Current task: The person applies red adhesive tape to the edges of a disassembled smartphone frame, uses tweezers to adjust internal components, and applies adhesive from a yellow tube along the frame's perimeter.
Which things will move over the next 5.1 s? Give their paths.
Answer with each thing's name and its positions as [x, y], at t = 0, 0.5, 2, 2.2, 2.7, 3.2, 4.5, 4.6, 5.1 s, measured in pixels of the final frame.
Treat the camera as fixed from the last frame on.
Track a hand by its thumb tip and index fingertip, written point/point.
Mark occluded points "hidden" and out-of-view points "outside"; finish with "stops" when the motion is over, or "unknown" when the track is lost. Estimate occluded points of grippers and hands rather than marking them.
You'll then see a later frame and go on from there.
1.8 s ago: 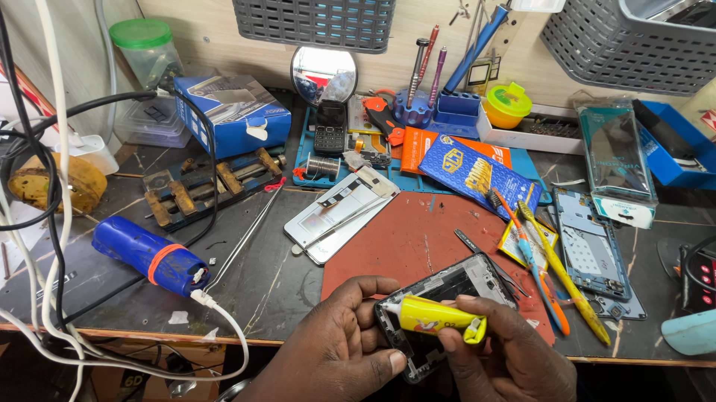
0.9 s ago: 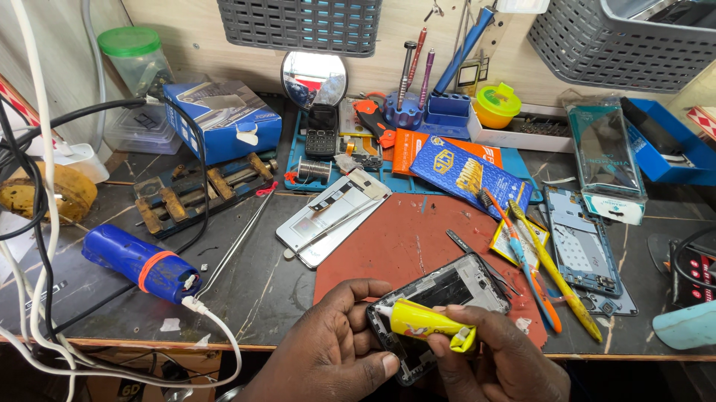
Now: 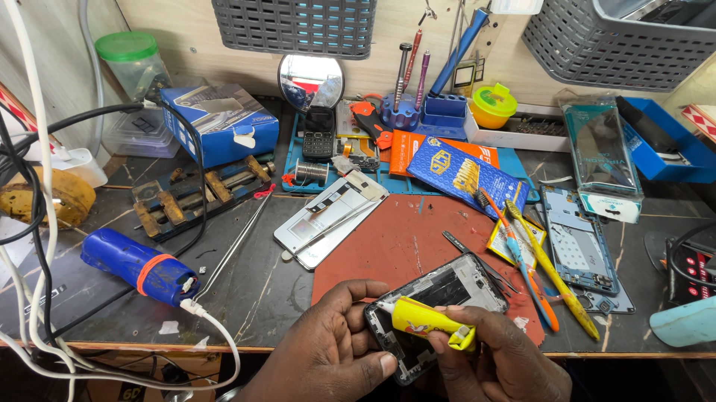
yellow adhesive tube: [428, 319] [435, 319] [438, 318] [448, 312] [453, 310] [457, 308] [470, 303] [472, 302] [481, 298]
right hand: [443, 330]/[456, 307] [447, 327]/[459, 305] [451, 333]/[464, 306] [456, 330]/[470, 305] [463, 324]/[478, 304] [466, 324]/[480, 300] [480, 315]/[496, 294] [481, 315]/[498, 292] [487, 308]/[506, 289]

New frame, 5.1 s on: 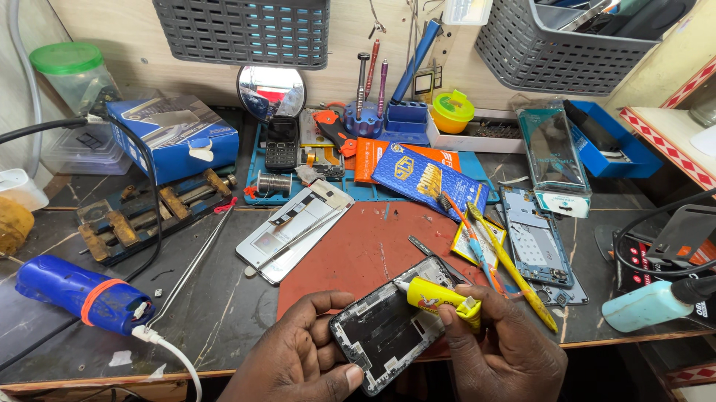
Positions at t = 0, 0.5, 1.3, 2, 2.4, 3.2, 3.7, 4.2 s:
yellow adhesive tube: [440, 300] [444, 298] [450, 293] [456, 290] [455, 289] [469, 283] [474, 282] [479, 280]
right hand: [446, 309]/[462, 289] [451, 305]/[466, 287] [457, 301]/[474, 281] [462, 297]/[479, 275] [463, 298]/[479, 277] [476, 293]/[493, 274] [480, 289]/[498, 271] [485, 285]/[504, 269]

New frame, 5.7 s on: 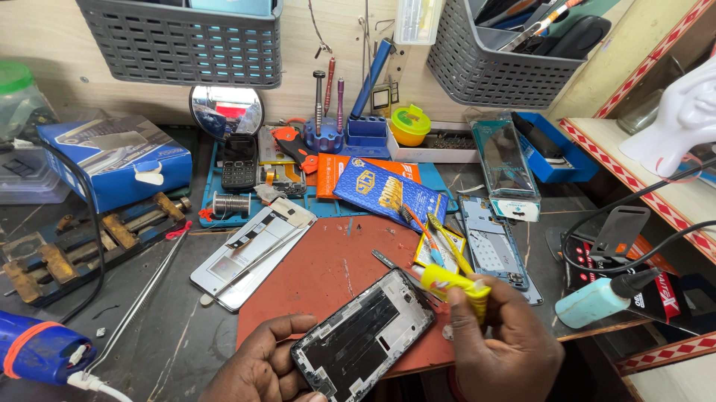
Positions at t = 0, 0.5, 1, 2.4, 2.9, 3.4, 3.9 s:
disassembled smartphone frame: [364, 339] [365, 342] [445, 399] outside outside outside outside
yellow adhesive tube: [452, 287] [485, 290] [491, 337] [509, 339] [486, 383] [484, 386] outside
left hand: [309, 373]/[311, 317] [336, 360]/[336, 328] outside/[425, 389] [388, 376]/[442, 373] [357, 388]/[397, 366] stops
right hand: [458, 291]/[474, 276] [502, 308]/[500, 288] [519, 357]/[493, 323] [520, 371]/[527, 333] outside/[506, 366] outside/[503, 370] outside/[492, 390]

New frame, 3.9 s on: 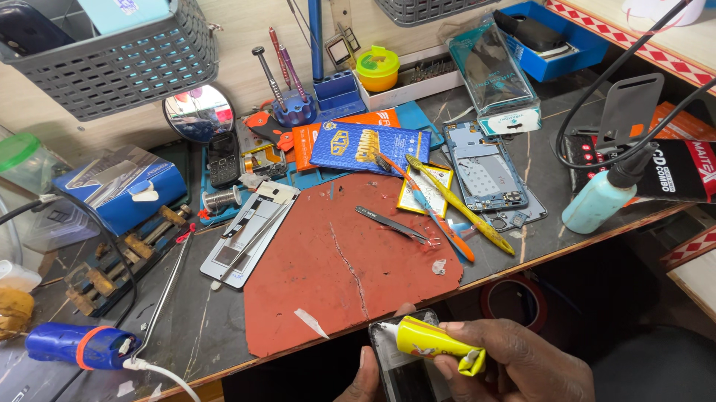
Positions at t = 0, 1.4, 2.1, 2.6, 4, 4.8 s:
disassembled smartphone frame: [414, 369] [407, 366] [405, 365] [403, 362] [398, 359] [387, 366]
yellow adhesive tube: [435, 343] [434, 344] [435, 339] [439, 334] [469, 301] [461, 330]
left hand: [357, 341]/[403, 312] [362, 346]/[390, 309] [356, 348]/[386, 308] [354, 348]/[384, 306] [339, 351]/[374, 306] [351, 366]/[393, 330]
right hand: [440, 357]/[454, 322] [439, 357]/[454, 325] [444, 349]/[456, 321] [444, 350]/[457, 316] [478, 313]/[489, 289] [473, 338]/[480, 309]

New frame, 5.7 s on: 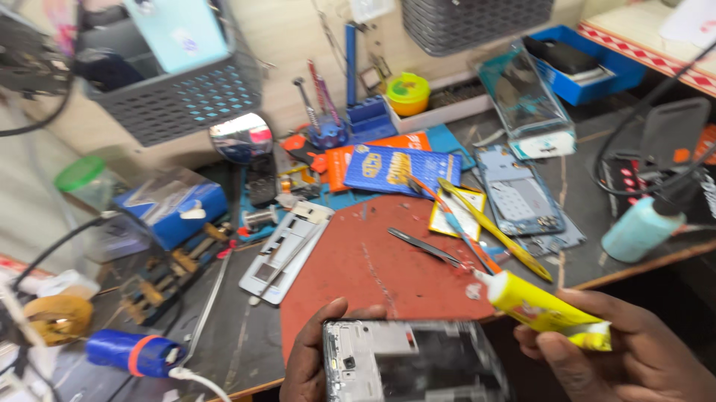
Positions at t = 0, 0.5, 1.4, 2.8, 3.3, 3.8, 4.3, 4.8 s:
disassembled smartphone frame: [412, 363] [364, 326] [369, 322] [378, 324] [376, 322] [380, 322] [372, 325] [365, 325]
yellow adhesive tube: [541, 309] [391, 316] [361, 321] [381, 314] [383, 311] [382, 312] [394, 308] [400, 302]
left hand: [352, 355]/[340, 302] [358, 371]/[315, 300] [345, 362]/[323, 298] [331, 344]/[328, 299] [342, 359]/[324, 298] [340, 349]/[327, 299] [354, 369]/[324, 300] [363, 372]/[319, 295]
right hand: [554, 344]/[561, 297] [405, 331]/[413, 297] [376, 331]/[382, 303] [392, 327]/[400, 300] [395, 326]/[402, 298] [393, 325]/[400, 298] [401, 322]/[409, 297] [404, 313]/[415, 289]

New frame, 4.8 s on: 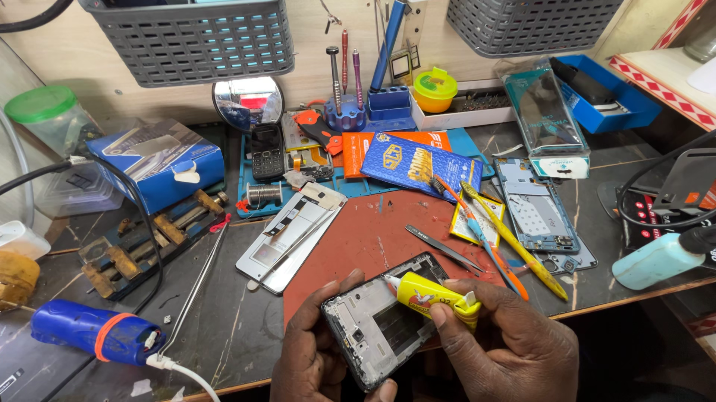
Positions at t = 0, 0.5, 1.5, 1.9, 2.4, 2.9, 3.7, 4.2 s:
yellow adhesive tube: [434, 299] [433, 298] [438, 296] [445, 289] [445, 289] [454, 283] [464, 277] [469, 274]
left hand: [390, 372]/[336, 283] [389, 370]/[335, 284] [385, 368]/[335, 284] [354, 347]/[333, 284] [358, 354]/[334, 287] [335, 335]/[333, 287] [329, 321]/[330, 290] [331, 323]/[332, 293]
right hand: [440, 312]/[451, 287] [440, 312]/[451, 287] [445, 307]/[455, 284] [452, 301]/[460, 276] [454, 301]/[463, 278] [463, 292]/[472, 277] [472, 287]/[479, 271] [474, 282]/[483, 266]

